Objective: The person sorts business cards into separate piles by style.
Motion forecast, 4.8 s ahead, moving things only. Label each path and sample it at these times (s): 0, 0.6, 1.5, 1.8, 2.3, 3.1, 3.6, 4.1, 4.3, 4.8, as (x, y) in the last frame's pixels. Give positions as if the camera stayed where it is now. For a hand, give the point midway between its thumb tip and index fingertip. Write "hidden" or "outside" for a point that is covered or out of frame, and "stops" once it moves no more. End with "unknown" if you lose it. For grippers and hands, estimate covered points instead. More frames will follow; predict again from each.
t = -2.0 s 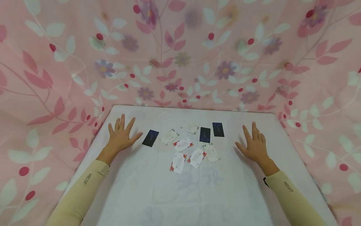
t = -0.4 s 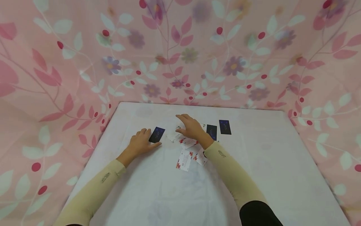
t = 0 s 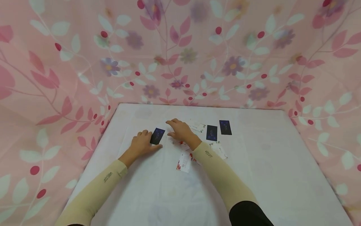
left hand: (155, 141) (152, 138) (148, 133) (147, 132) (147, 131) (147, 130) stops
right hand: (165, 128) (161, 130) (160, 133) (159, 132) (161, 132) (160, 131) (161, 132) (161, 131) (161, 131) (161, 128)

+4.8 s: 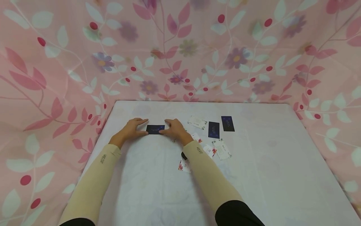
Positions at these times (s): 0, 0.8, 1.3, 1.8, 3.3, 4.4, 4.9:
left hand: (145, 126) (147, 123) (149, 128) (153, 132) (192, 124) (212, 124) (212, 125)
right hand: (160, 126) (164, 125) (194, 127) (221, 134) (232, 133) (217, 134) (216, 133)

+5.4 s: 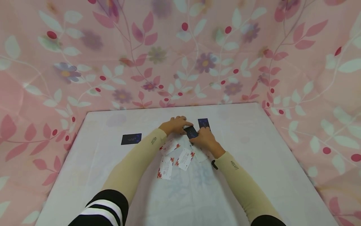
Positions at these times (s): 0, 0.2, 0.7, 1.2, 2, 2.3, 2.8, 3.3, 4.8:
dark blue business card: (191, 132) (191, 133) (192, 133) (194, 132) (195, 129) (194, 131) (190, 136) (184, 139) (141, 145)
left hand: (189, 130) (189, 130) (188, 130) (190, 125) (188, 124) (187, 130) (182, 136) (177, 140) (133, 146)
right hand: (193, 138) (194, 138) (194, 137) (197, 133) (198, 132) (198, 134) (194, 139) (186, 140) (144, 147)

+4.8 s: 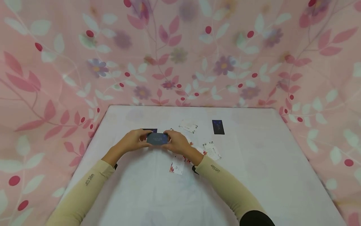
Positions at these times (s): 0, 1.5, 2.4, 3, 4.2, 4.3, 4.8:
dark blue business card: (158, 139) (146, 131) stops
left hand: (150, 139) (142, 133) stops
right hand: (160, 141) (152, 133) (152, 133) unknown

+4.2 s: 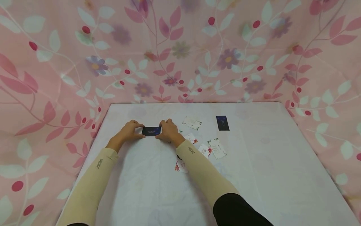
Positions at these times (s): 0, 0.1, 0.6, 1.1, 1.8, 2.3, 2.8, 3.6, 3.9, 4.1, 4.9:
left hand: (143, 132) (143, 132) (143, 131) (142, 130) (141, 132) (142, 132) (144, 126) (154, 128) (164, 130) (171, 129) (195, 123)
right hand: (156, 132) (156, 132) (156, 131) (156, 131) (156, 130) (161, 124) (187, 130) (223, 129) (224, 129) (225, 129) (226, 126)

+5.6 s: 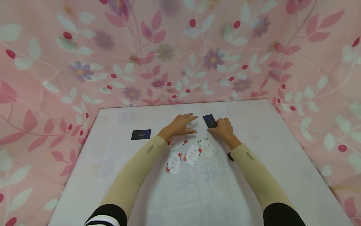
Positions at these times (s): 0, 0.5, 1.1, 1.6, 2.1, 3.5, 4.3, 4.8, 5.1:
dark blue business card: (210, 121) (207, 126) (206, 129) (206, 129) (206, 129) (198, 126) (171, 129) (151, 131) (146, 132)
left hand: (196, 125) (198, 127) (199, 129) (199, 128) (199, 128) (191, 126) (162, 129) (143, 132) (136, 133)
right hand: (212, 127) (212, 129) (211, 131) (210, 131) (211, 130) (203, 128) (176, 130) (156, 131) (149, 133)

